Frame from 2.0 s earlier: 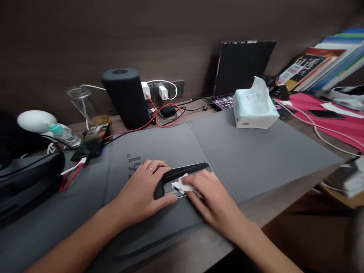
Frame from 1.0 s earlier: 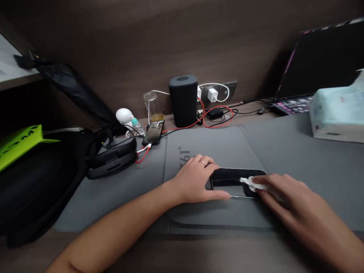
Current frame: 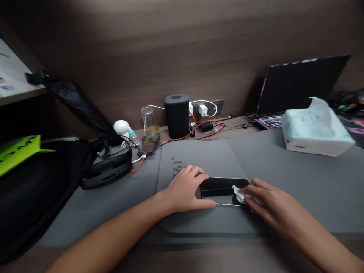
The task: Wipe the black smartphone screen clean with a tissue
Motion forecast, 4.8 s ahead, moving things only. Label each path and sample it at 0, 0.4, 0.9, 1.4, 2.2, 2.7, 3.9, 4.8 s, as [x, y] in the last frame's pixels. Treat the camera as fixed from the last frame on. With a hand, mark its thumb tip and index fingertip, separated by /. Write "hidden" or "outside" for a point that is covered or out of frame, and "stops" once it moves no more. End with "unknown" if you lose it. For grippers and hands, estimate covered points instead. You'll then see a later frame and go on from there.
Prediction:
crumpled white tissue: [239, 195] [219, 185] [221, 187] [216, 186] [238, 191] [244, 189] [222, 187] [223, 186]
black smartphone: [225, 191] [218, 192] [220, 193] [218, 191] [223, 192] [222, 192] [217, 192] [218, 192]
right hand: [243, 193]/[239, 198] [225, 187]/[221, 190] [224, 190]/[228, 199] [220, 187]/[223, 194] [236, 191]/[240, 199] [245, 189]/[249, 197] [223, 190]/[225, 196] [224, 190]/[226, 196]

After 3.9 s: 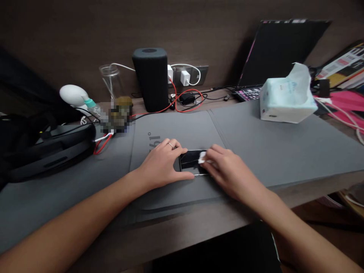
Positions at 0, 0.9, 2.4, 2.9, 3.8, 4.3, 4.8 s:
crumpled white tissue: [202, 158] [203, 157] [220, 155] [239, 146] [211, 163] [181, 164] [212, 162]
black smartphone: [198, 162] [198, 163] [202, 161] [203, 162] [207, 160] [210, 159] [206, 161]
right hand: [203, 160]/[205, 166] [205, 160]/[206, 165] [221, 158]/[223, 164] [277, 223]/[265, 206] [214, 177]/[206, 162] [196, 172]/[177, 171] [225, 167]/[212, 161]

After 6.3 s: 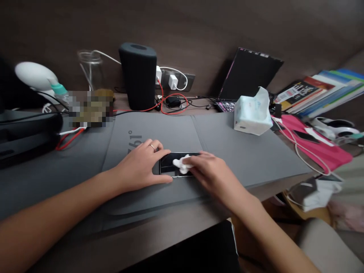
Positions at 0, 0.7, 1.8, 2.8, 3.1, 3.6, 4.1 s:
crumpled white tissue: [182, 164] [198, 163] [186, 167] [181, 165] [196, 166] [225, 137] [230, 143]
right hand: [193, 166]/[182, 166] [207, 162]/[197, 163] [200, 169]/[187, 168] [191, 168]/[181, 168] [203, 173]/[194, 164] [227, 147]/[227, 139] [158, 174]/[163, 156]

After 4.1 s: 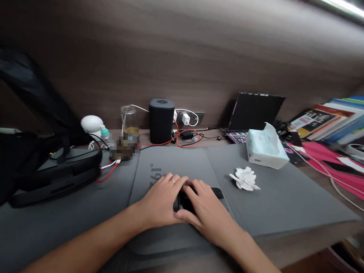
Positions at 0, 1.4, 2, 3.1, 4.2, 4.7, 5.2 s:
crumpled white tissue: [245, 179] [245, 179] [245, 179] [234, 197] [211, 197] [211, 200] [210, 201]
black smartphone: [202, 199] [203, 200] [204, 200] [201, 202] [193, 200] [195, 203] [195, 203]
clear screen protector: [202, 199] [203, 199] [202, 199] [193, 173] stops
left hand: [192, 219]/[190, 185] [186, 211]/[186, 179] [184, 211]/[190, 180] [175, 196]/[181, 193] [180, 197]/[183, 194] [184, 200]/[184, 195] [192, 211]/[188, 188]
right hand: [176, 211]/[180, 191] [170, 201]/[177, 190] [172, 205]/[179, 189] [241, 204]/[233, 201] [216, 214]/[210, 208] [216, 221]/[208, 198] [211, 214]/[203, 196]

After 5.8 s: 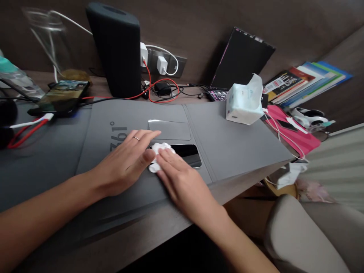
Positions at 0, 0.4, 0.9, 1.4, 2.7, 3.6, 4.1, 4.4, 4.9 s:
crumpled white tissue: [160, 155] [176, 146] [185, 157] [164, 147] [218, 127] [223, 126] stops
black smartphone: [178, 156] [169, 158] [173, 158] [178, 157] stops
clear screen protector: [169, 130] [169, 130] [169, 130] [169, 130] [169, 130] [169, 130] [179, 156] stops
left hand: [156, 153]/[163, 134] [154, 154]/[165, 132] [154, 155]/[164, 133] [153, 164]/[163, 131] [162, 172]/[171, 142] [154, 139]/[155, 120] [166, 163]/[167, 142] [169, 167]/[166, 139] [160, 170]/[168, 143]
right hand: [160, 174]/[153, 157] [173, 159]/[169, 144] [186, 173]/[178, 156] [164, 160]/[159, 145] [227, 139]/[217, 131] [197, 139]/[186, 136] [195, 157]/[183, 152] [199, 157]/[187, 149] [195, 164]/[192, 140]

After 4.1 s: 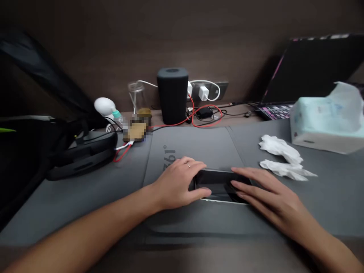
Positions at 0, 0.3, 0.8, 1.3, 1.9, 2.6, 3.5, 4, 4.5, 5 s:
crumpled white tissue: [283, 157] [283, 157] [283, 157] [283, 157] [283, 157] [283, 157] [234, 187] [206, 184] [232, 176] [205, 181]
black smartphone: [223, 187] [225, 185] [224, 187] [222, 186] [220, 186] [220, 187] [218, 188] [215, 187] [219, 189] [223, 185]
left hand: [210, 193]/[209, 169] [213, 198]/[209, 167] [204, 199]/[211, 171] [202, 199]/[207, 170] [205, 202]/[205, 171] [206, 199]/[204, 173] [206, 198]/[206, 174] [208, 200]/[204, 178] [206, 197]/[206, 175] [206, 198]/[203, 181]
right hand: [245, 192]/[229, 184] [250, 192]/[234, 181] [245, 200]/[239, 170] [245, 201]/[234, 179] [246, 202]/[235, 179] [242, 206]/[232, 180] [248, 192]/[233, 184] [212, 187]/[204, 181] [242, 181]/[235, 172] [213, 193]/[203, 190]

